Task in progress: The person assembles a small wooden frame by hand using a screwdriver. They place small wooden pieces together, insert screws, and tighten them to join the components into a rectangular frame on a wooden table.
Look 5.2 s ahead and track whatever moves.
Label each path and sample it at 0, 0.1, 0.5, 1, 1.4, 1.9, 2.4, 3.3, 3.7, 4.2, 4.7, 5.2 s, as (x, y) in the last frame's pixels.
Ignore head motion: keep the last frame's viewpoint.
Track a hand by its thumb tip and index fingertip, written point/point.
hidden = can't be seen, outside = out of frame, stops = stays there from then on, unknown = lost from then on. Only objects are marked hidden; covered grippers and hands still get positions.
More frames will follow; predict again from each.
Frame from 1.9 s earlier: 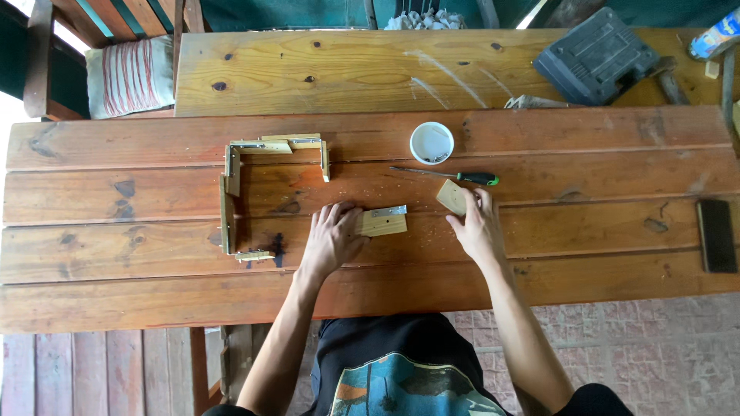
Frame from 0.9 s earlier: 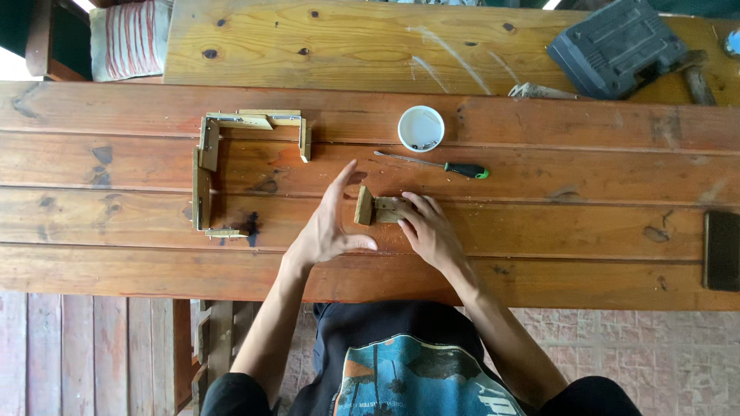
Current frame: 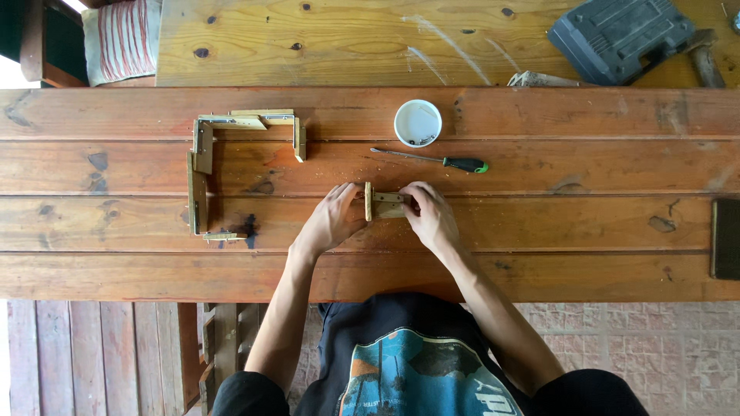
left hand: (369, 226)/(363, 191) (369, 227)/(363, 191) (374, 227)/(369, 191) (377, 224)/(372, 189) (377, 225)/(371, 190) (375, 225)/(370, 190) (378, 227)/(373, 188) (405, 139)/(410, 129) (412, 135)/(416, 130) (412, 134)/(414, 129) (415, 132)/(411, 117) (385, 147)/(393, 141)
right hand: (404, 206)/(404, 192) (404, 206)/(404, 192) (404, 204)/(405, 193) (407, 202)/(408, 192) (407, 202)/(407, 192) (407, 202)/(407, 193) (408, 202)/(408, 190) (440, 138)/(439, 133) (434, 142)/(433, 134) (426, 135)/(430, 132) (413, 125)/(409, 125) (414, 158)/(415, 156)

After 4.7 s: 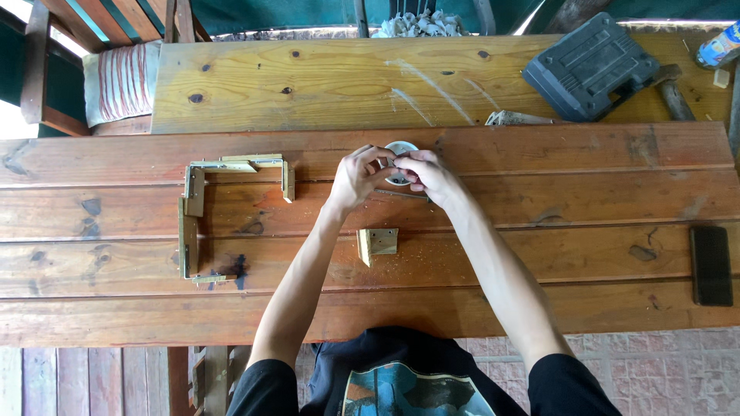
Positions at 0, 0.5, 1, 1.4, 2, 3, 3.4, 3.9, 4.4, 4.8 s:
black and green screwdriver: (424, 196) (424, 196) (424, 196) (424, 196) (424, 196) (424, 196) (427, 209) (446, 249) (396, 288) (391, 300)
small metal screw: hidden (395, 194) (394, 229) stops
left hand: (399, 172)/(395, 158) (369, 188)/(377, 181) (372, 274)/(352, 213) (376, 266)/(360, 209) (371, 262)/(361, 215) stops
right hand: (397, 164)/(394, 163) (398, 197)/(399, 194) (400, 232)/(399, 229) (395, 234)/(396, 231) (393, 233)/(392, 229) (419, 220)/(419, 206) (450, 210)/(450, 194) (484, 209)/(473, 193) (442, 219)/(430, 212) (442, 230)/(444, 218)

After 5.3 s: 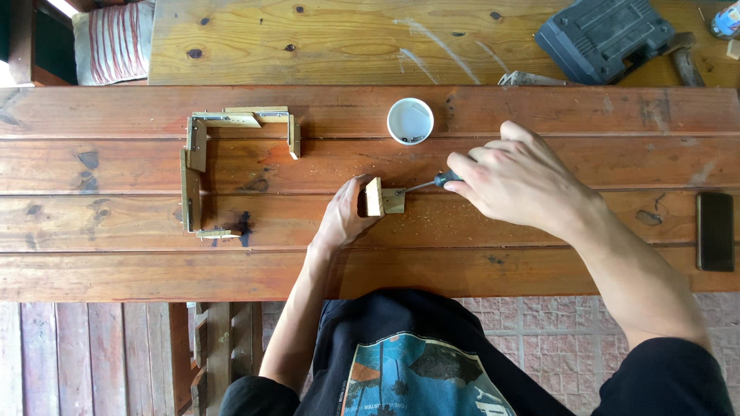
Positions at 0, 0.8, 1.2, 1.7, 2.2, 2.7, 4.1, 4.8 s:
black and green screwdriver: (438, 180) (430, 179) (407, 184) (404, 179) (402, 174) (419, 175) (409, 178) (422, 169)
right hand: (455, 184)/(469, 180) (443, 183)/(457, 177) (445, 186)/(419, 176) (424, 189)/(398, 184) (414, 167)/(395, 162) (427, 180)/(425, 163) (398, 187)/(406, 169) (411, 183)/(441, 158)

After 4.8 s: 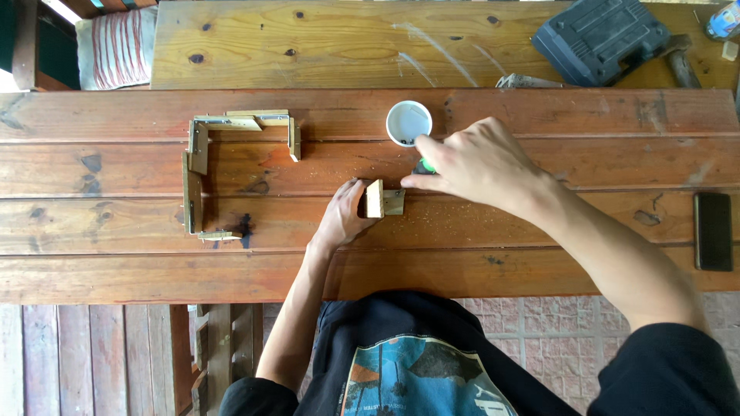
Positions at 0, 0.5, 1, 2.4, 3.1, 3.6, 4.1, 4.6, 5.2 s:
black and green screwdriver: (421, 169) (405, 179) (406, 181) (399, 192) (398, 187) (395, 178) (421, 197) (440, 172) (463, 141)
right hand: (410, 183)/(440, 158) (410, 191)/(419, 178) (406, 178)/(427, 153) (434, 174)/(435, 176) (429, 170)/(427, 165) (423, 168)/(436, 177) (442, 178)/(444, 171) (412, 175)/(423, 182) (469, 152)/(471, 150)

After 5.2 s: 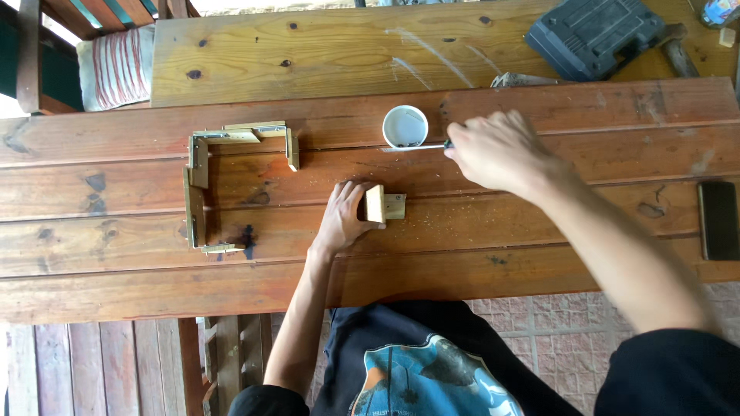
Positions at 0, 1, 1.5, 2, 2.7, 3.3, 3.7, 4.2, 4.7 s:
black and green screwdriver: (446, 144) (446, 165) (440, 171) stops
small metal screw: hidden hidden hidden hidden (405, 182) (387, 191) hidden hidden hidden
left hand: (388, 230)/(373, 187) (365, 222)/(367, 176) (387, 140)/(393, 138) (357, 160)/(369, 158) (382, 229)/(369, 188) stops
right hand: (461, 152)/(463, 150) (434, 161)/(433, 154) (407, 143)/(407, 140) (404, 136)/(409, 134) (410, 183)/(400, 174) (391, 191)/(384, 182) (386, 195)/(380, 185) (387, 197)/(381, 195) (383, 199)/(385, 199)

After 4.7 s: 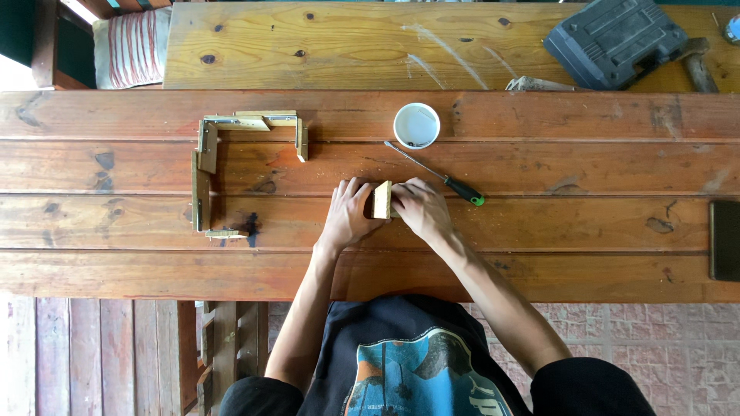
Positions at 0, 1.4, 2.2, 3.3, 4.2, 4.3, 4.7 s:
black and green screwdriver: (447, 180) (447, 180) (447, 180) (445, 174) (408, 172) (405, 173) hidden
left hand: (384, 223)/(377, 190) (385, 225)/(377, 191) (388, 227)/(378, 190) (391, 203)/(382, 179) (391, 208)/(381, 178) stops
right hand: (391, 198)/(393, 198) (392, 197)/(391, 195) (417, 189)/(419, 175) (466, 172)/(447, 168) (436, 167)/(421, 166) (432, 168)/(418, 168) (411, 185)/(393, 187)

